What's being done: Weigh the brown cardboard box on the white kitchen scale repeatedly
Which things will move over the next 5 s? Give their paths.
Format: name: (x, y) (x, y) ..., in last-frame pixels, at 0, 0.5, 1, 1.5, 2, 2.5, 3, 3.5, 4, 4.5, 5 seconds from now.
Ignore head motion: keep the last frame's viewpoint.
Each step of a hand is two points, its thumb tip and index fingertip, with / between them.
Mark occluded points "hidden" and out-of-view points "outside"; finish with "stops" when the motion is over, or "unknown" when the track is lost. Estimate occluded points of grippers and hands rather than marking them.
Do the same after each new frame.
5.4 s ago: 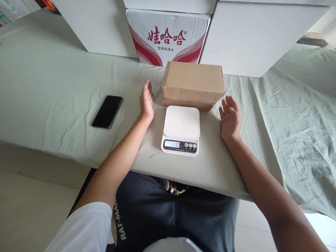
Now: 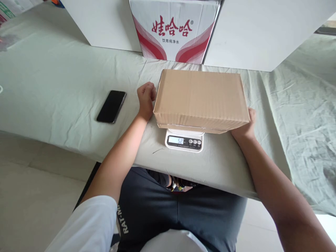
brown cardboard box: (201, 102) (210, 62) (200, 79) stops
left hand: (152, 82)/(147, 97) (153, 84)/(163, 81) (165, 86)/(174, 84) (164, 85)/(173, 85) stops

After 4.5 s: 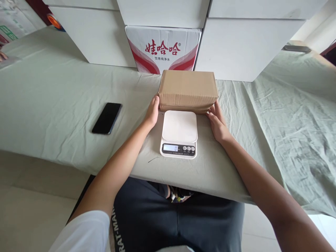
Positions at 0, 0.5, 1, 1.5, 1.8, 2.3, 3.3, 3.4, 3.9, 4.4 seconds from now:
brown cardboard box: (188, 91) (188, 91) (188, 91) (188, 91) (188, 91) (188, 91) (189, 111) stops
left hand: (156, 95)/(165, 94) (156, 95)/(164, 94) (156, 95)/(164, 96) (155, 95)/(163, 95) (155, 95)/(164, 95) (155, 94)/(163, 95) (150, 99)/(144, 112) stops

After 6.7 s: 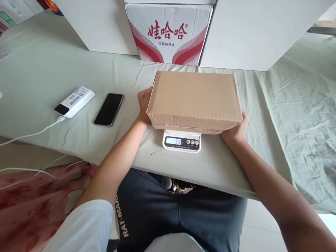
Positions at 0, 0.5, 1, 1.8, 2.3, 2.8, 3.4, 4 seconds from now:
brown cardboard box: (195, 102) (195, 102) (199, 74) (189, 78) stops
left hand: (152, 90)/(147, 101) (154, 92)/(149, 102) (141, 75)/(150, 88) unknown

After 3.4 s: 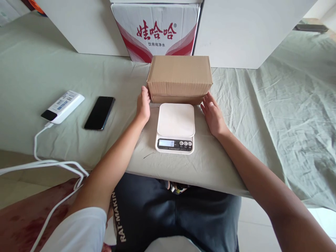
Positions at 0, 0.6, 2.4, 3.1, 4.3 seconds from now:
brown cardboard box: (180, 79) (180, 79) (187, 97) (182, 101) (182, 101)
left hand: (140, 85)/(153, 84) (140, 83)/(153, 84) (125, 76)/(141, 90) unknown
right hand: (211, 102)/(203, 86) (210, 102)/(203, 86) (229, 108)/(218, 102) (244, 98)/(239, 112) (222, 102)/(225, 118)

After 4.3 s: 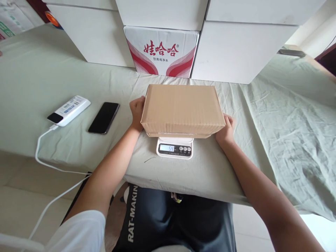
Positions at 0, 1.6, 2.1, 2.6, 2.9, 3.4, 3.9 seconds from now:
brown cardboard box: (183, 111) (183, 105) (183, 106) (185, 97) (186, 90) (184, 90) (184, 105)
right hand: (218, 112)/(221, 126) (215, 117)/(215, 117) (215, 120)/(214, 116) (219, 119)/(212, 109) (213, 115)/(207, 100) (208, 113)/(207, 99) (221, 116)/(219, 121)

